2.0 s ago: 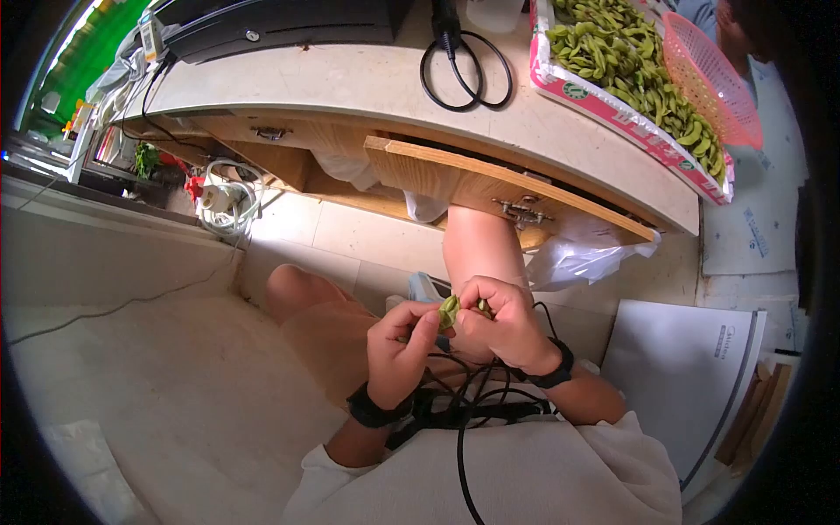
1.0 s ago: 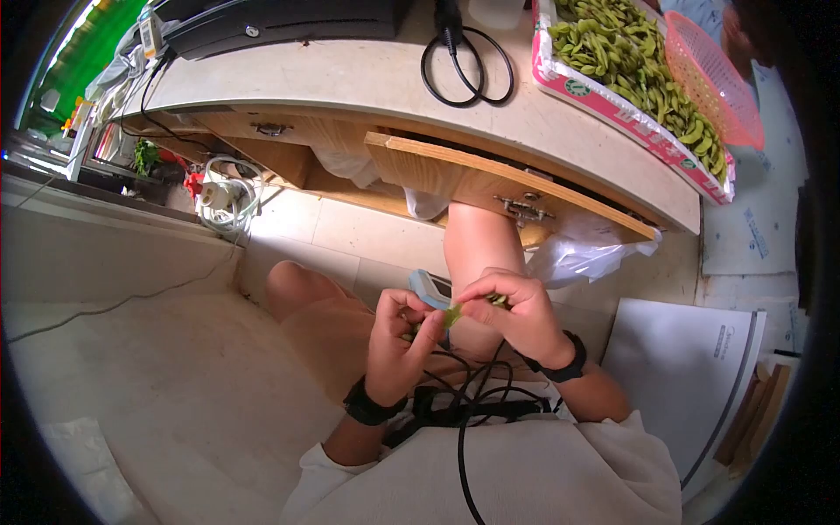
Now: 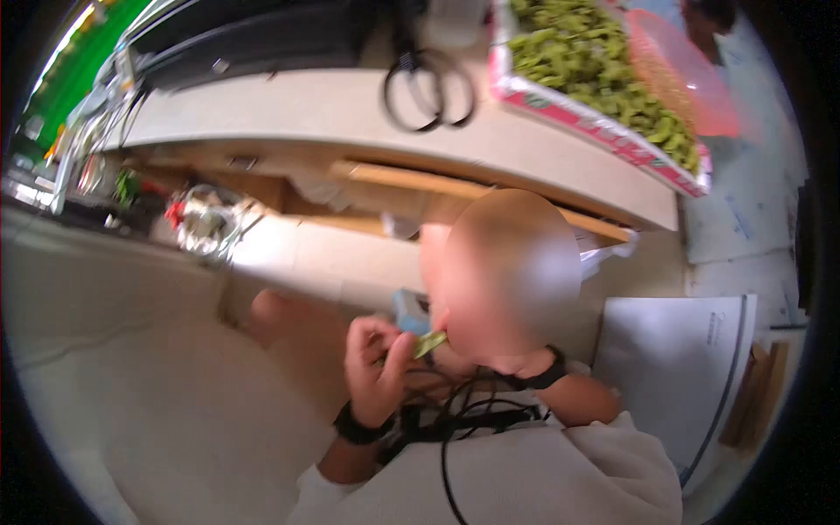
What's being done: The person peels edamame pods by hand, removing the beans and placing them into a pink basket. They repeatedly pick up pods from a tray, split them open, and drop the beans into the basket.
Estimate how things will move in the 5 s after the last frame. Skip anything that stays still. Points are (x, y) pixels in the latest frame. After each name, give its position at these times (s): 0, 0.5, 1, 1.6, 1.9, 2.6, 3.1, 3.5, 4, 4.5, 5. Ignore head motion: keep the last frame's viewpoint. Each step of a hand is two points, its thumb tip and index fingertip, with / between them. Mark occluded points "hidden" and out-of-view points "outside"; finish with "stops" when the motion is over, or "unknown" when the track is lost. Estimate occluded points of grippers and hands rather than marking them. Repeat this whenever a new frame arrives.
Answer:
green edamame pod: (429, 343) (596, 197) hidden hidden hidden hidden hidden hidden hidden hidden hidden
handful of shelled edamame beans: (545, 285) (639, 221) (585, 260) (510, 305) (474, 324) (467, 321) (471, 328) (468, 323) (465, 328) (470, 324) (463, 329)
left hand: (408, 337)/(393, 332) (398, 327)/(391, 317) (404, 332)/(396, 323) (401, 335)/(415, 311) (412, 343)/(425, 331) (423, 340)/(417, 330) (422, 341)/(420, 336) (429, 340)/(426, 333) (424, 336)/(422, 332) (411, 332)/(417, 336) (411, 337)/(416, 344)
right hand: (451, 319)/(443, 335) (609, 217)/(603, 203) (679, 94)/(678, 92) (423, 373)/(426, 355) (439, 339)/(437, 329) (443, 326)/(431, 319) (445, 332)/(436, 330) (444, 329)/(438, 330) (440, 335)/(442, 331) (440, 333)/(438, 322) (431, 340)/(429, 328)

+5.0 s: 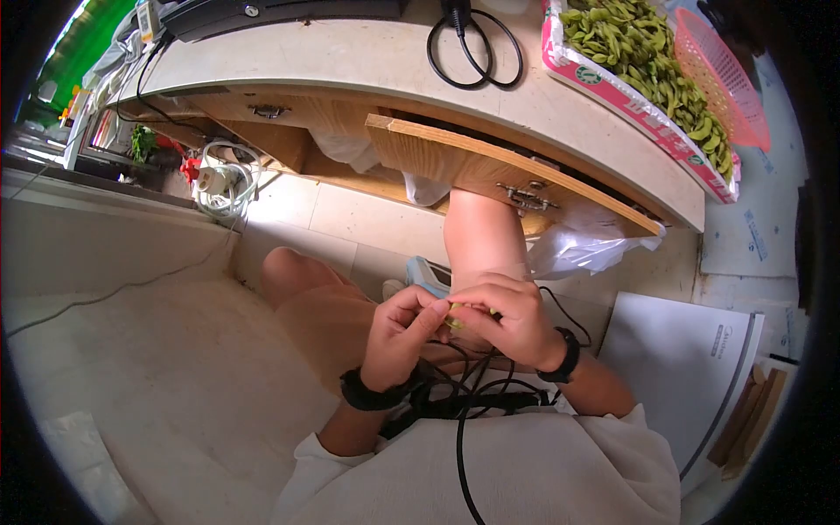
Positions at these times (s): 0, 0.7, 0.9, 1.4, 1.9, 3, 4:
green edamame pod: (454, 319) (453, 310) (454, 317) (459, 306) hidden (468, 305) hidden
handful of shelled edamame beans: (495, 301) (482, 308) (484, 308) (489, 304) (488, 314) (512, 296) hidden
right hand: (461, 309)/(460, 296) (458, 320)/(460, 324) (463, 323)/(465, 326) (463, 320)/(469, 317) (455, 323)/(452, 305) (493, 305)/(487, 305) (721, 104)/(721, 100)

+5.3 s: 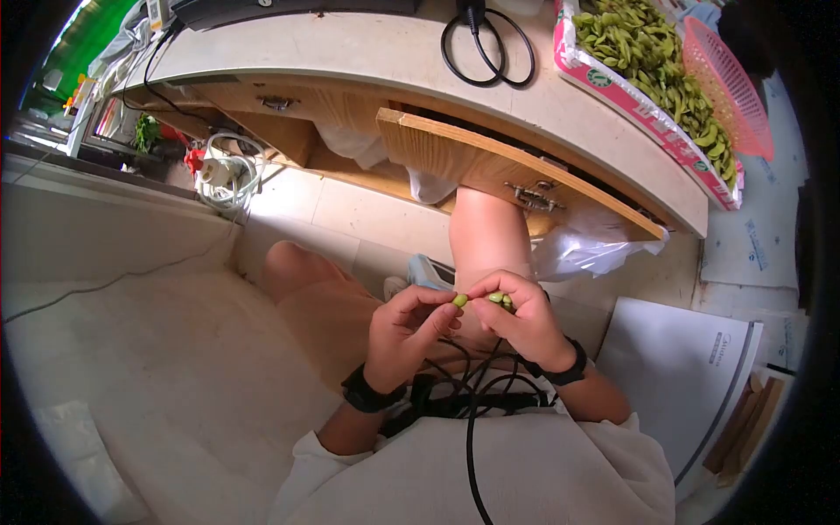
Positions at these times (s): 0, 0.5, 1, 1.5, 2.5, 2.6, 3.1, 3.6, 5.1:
green edamame pod: (459, 301) (461, 304) (462, 303) (464, 302) (539, 262) (591, 227) hidden hidden hidden
handful of shelled edamame beans: (500, 299) (498, 299) (498, 289) (496, 296) hidden hidden (664, 295) (665, 300) hidden
left hand: (451, 310)/(453, 300) (451, 314)/(454, 304) (461, 307)/(458, 296) (454, 304)/(461, 298) (532, 259)/(535, 254) (580, 218)/(586, 216) (707, 47)/(697, 41) unknown
right hand: (476, 303)/(471, 300) (474, 304)/(473, 304) (477, 302)/(477, 301) (472, 309)/(475, 304) (571, 272)/(554, 283) (603, 266)/(586, 288) (667, 273)/(657, 287) (665, 277)/(655, 302) unknown

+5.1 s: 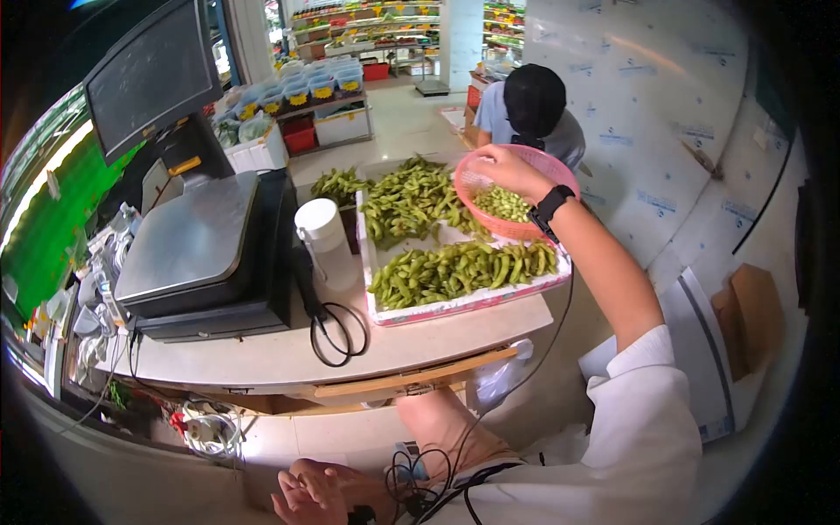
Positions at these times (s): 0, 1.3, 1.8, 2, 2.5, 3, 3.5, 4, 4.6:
left hand: (275, 497)/(294, 487) (258, 495)/(273, 488) (258, 500)/(273, 491) (257, 502)/(272, 493) (257, 505)/(271, 495) (257, 502)/(270, 496) (257, 504)/(269, 497) (255, 506)/(267, 499) (265, 511)/(280, 507)
right hand: (471, 164)/(471, 160) (394, 244)/(387, 209) (402, 227)/(387, 207) (411, 229)/(391, 206) (405, 203)/(396, 197) (402, 215)/(401, 188) (419, 214)/(411, 195) (412, 190)/(414, 181) (398, 155)/(400, 154)

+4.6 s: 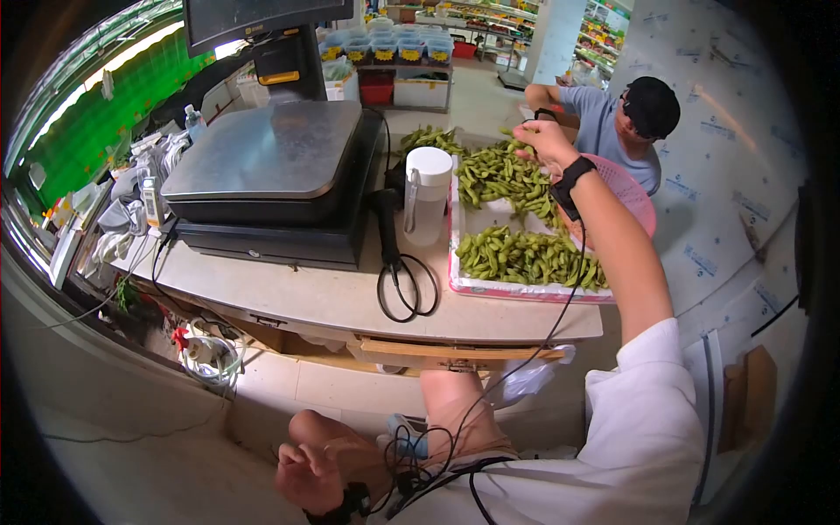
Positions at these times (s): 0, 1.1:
handful of edamame pods: (526, 152) (381, 440)
left hand: (278, 464)/(297, 462) (354, 417)/(380, 405)
right hand: (515, 132)/(515, 132) (388, 455)/(369, 437)

